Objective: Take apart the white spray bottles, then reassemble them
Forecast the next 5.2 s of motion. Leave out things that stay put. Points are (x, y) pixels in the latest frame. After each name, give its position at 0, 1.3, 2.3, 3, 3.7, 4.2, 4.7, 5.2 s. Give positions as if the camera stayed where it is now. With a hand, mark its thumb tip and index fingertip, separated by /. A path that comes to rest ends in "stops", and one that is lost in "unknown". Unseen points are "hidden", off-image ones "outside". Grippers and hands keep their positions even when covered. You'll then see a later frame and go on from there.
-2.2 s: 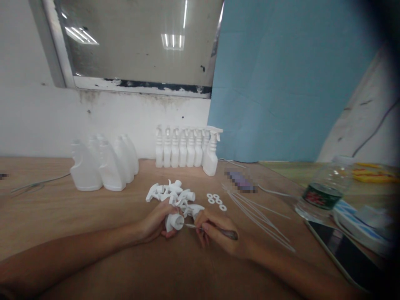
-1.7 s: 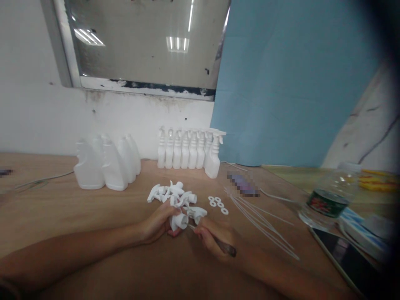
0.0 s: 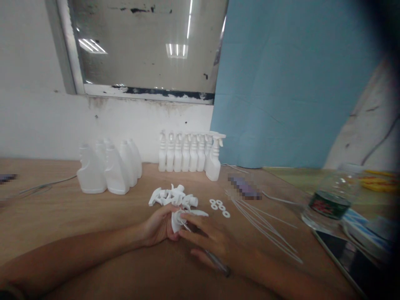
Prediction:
slim metal pick tool: (206, 251) (234, 200) (234, 197) (234, 198) (236, 171) (228, 151) (226, 153) (220, 146)
white trigger spray head: (177, 221) (184, 243) (178, 240) stops
white trigger spray head: (217, 137) (217, 137) (217, 137) (217, 137) (217, 137) (217, 137) (211, 136) (195, 141)
white plastic bottle body: (213, 165) (213, 165) (213, 165) (213, 165) (213, 165) (213, 165) (210, 165) (208, 172)
small white ring gasket: (182, 219) (227, 215) stops
left hand: (180, 208)/(186, 213) (189, 243)/(195, 223) (184, 228)/(192, 225) (181, 226)/(183, 202) (182, 231)/(181, 195) (189, 195)/(186, 173) (200, 156)/(198, 152) unknown
right hand: (193, 247)/(181, 232) (223, 189)/(224, 213) (220, 190)/(222, 213) (220, 190)/(224, 211) (229, 162)/(223, 176) (230, 139)/(223, 142) (230, 142)/(221, 141) (220, 130)/(208, 132)

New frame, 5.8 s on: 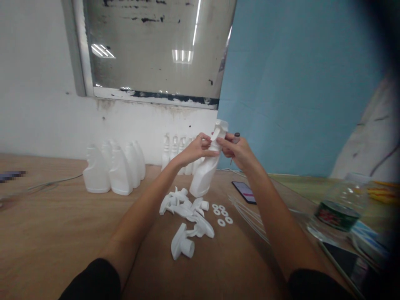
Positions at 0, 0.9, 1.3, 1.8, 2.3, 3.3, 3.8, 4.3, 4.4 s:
slim metal pick tool: (235, 142) (242, 141) (237, 142) (232, 144) (227, 144) (269, 141) (274, 142) (268, 142) (260, 144)
white trigger spray head: (220, 129) (223, 131) (221, 129) (219, 125) (213, 129) hidden hidden (303, 104) (278, 116)
white plastic bottle body: (204, 174) (201, 171) (193, 169) (192, 169) (184, 171) (83, 178) (92, 176) (95, 178) (95, 178)
thin translucent dip tube: hidden hidden hidden hidden hidden (239, 128) (242, 132) (239, 163) (242, 167)
left hand: (218, 152)/(212, 141) (222, 162)/(212, 149) (211, 162)/(206, 152) (209, 164)/(209, 151) (201, 167)/(206, 150) (95, 153)/(76, 157) (100, 154)/(83, 158) (94, 131)/(79, 125) (115, 111)/(107, 105)
right hand: (216, 138)/(224, 144) (220, 129)/(227, 135) (216, 137)/(221, 138) (212, 140)/(224, 144) (208, 145)/(217, 145) (270, 119)/(264, 120) (274, 118)/(268, 115) (268, 115)/(268, 124) (255, 118)/(256, 130)

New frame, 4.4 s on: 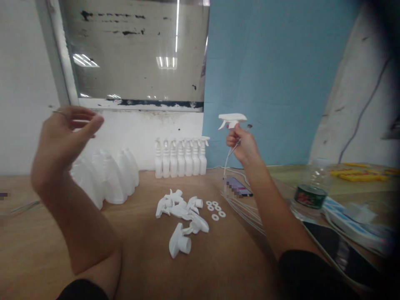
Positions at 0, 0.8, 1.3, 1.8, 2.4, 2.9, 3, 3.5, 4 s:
slim metal pick tool: (239, 141) (215, 165) (212, 181) (206, 204) (201, 230) (200, 230) (202, 228) (201, 227) (200, 232)
white trigger spray head: (233, 120) (180, 174) (168, 205) (169, 213) (173, 218) (173, 218) (173, 219) (173, 218) (174, 209)
thin translucent dip tube: (226, 163) (203, 172) hidden hidden hidden hidden hidden hidden hidden
small white ring gasket: hidden hidden (168, 202) (172, 210) (176, 215) (176, 216) (176, 216) (176, 215) (182, 212)
left hand: (103, 123)/(95, 118) (183, 162)/(184, 170) (171, 191)/(174, 200) (175, 195)/(174, 205) (180, 200)/(178, 209) (181, 200)/(178, 210) (181, 200)/(178, 210) (180, 199)/(179, 209) (174, 193)/(178, 204)
right hand: (232, 119)/(234, 129) (204, 163)/(207, 170) unknown

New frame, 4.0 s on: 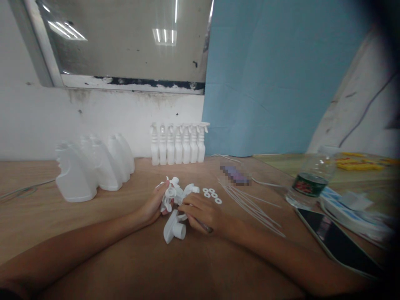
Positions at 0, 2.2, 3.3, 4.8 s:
slim metal pick tool: (196, 219) (232, 193) (231, 186) (208, 121)
white trigger spray head: (169, 197) (147, 221) (159, 210) (159, 210)
white trigger spray head: (154, 128) (154, 128) (154, 128) (193, 109)
white plastic bottle body: (155, 152) (155, 152) (154, 149) (181, 156)
small white ring gasket: (178, 200) (219, 193) hidden hidden
left hand: (170, 180)/(174, 191) (163, 212)/(157, 211) (166, 160)/(163, 157) (184, 133)/(191, 129)
right hand: (187, 211)/(179, 212) (220, 187)/(226, 204) (218, 178)/(218, 198) (192, 121)/(194, 120)

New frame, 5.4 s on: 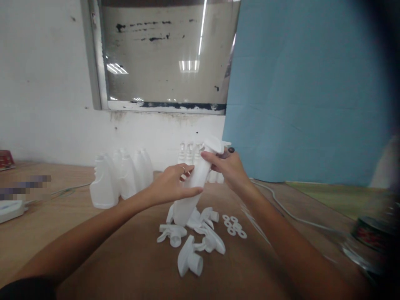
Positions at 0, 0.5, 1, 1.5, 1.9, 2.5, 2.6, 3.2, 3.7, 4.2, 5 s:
slim metal pick tool: (225, 154) (204, 167) (209, 167) (281, 175) (280, 192) (274, 207) (272, 206) (265, 193) (253, 205) (237, 237) (258, 257)
white trigger spray head: (189, 257) (189, 257) (189, 257) (189, 257) (189, 257) (189, 257) (189, 257) (189, 257) (187, 245) (182, 236) (182, 233)
white trigger spray head: (214, 145) (191, 156) (215, 141) (272, 151) (262, 169) (258, 178) (253, 181) (252, 179) (237, 186) (216, 219) (205, 248)
white plastic bottle body: (191, 193) (167, 213) (157, 227) (124, 194) (127, 190) (130, 186) stops
thin translucent dip tube: hidden hidden (193, 168) (257, 213) (293, 247) (292, 256) (298, 257) (296, 247) (279, 253) (283, 271) (286, 261)
left hand: (203, 190)/(199, 171) (177, 204)/(183, 181) (154, 217)/(170, 194) (130, 186)/(120, 176) (135, 183)/(122, 177) unknown
right hand: (201, 153)/(204, 153) (183, 170)/(187, 165) (210, 155)/(200, 147) (272, 162)/(266, 162) (269, 174)/(275, 182) (258, 183)/(268, 196) (256, 185)/(265, 196) (255, 187)/(252, 180) (242, 197)/(238, 185) (229, 231)/(220, 213) (246, 248)/(235, 260)

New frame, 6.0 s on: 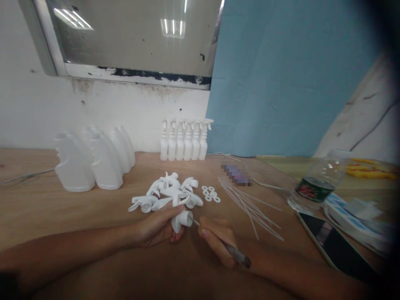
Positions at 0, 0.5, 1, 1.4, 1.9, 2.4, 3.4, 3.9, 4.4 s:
slim metal pick tool: (222, 243) (226, 247) (220, 226) (215, 214) (219, 232) (217, 232) (218, 233) (215, 232) hidden
left hand: (184, 204)/(185, 220) (186, 207)/(186, 227) (186, 209)/(183, 226) (185, 210)/(183, 229) (181, 209)/(183, 217) (179, 206)/(180, 217) (182, 208)/(183, 220) (185, 202)/(187, 221) (190, 234)/(192, 219)
right hand: (204, 233)/(208, 248) (207, 233)/(214, 249) (205, 217)/(214, 234) (205, 205)/(214, 222) (210, 224)/(207, 242) (208, 228)/(202, 240) (213, 231)/(208, 242) (212, 234)/(203, 239) unknown

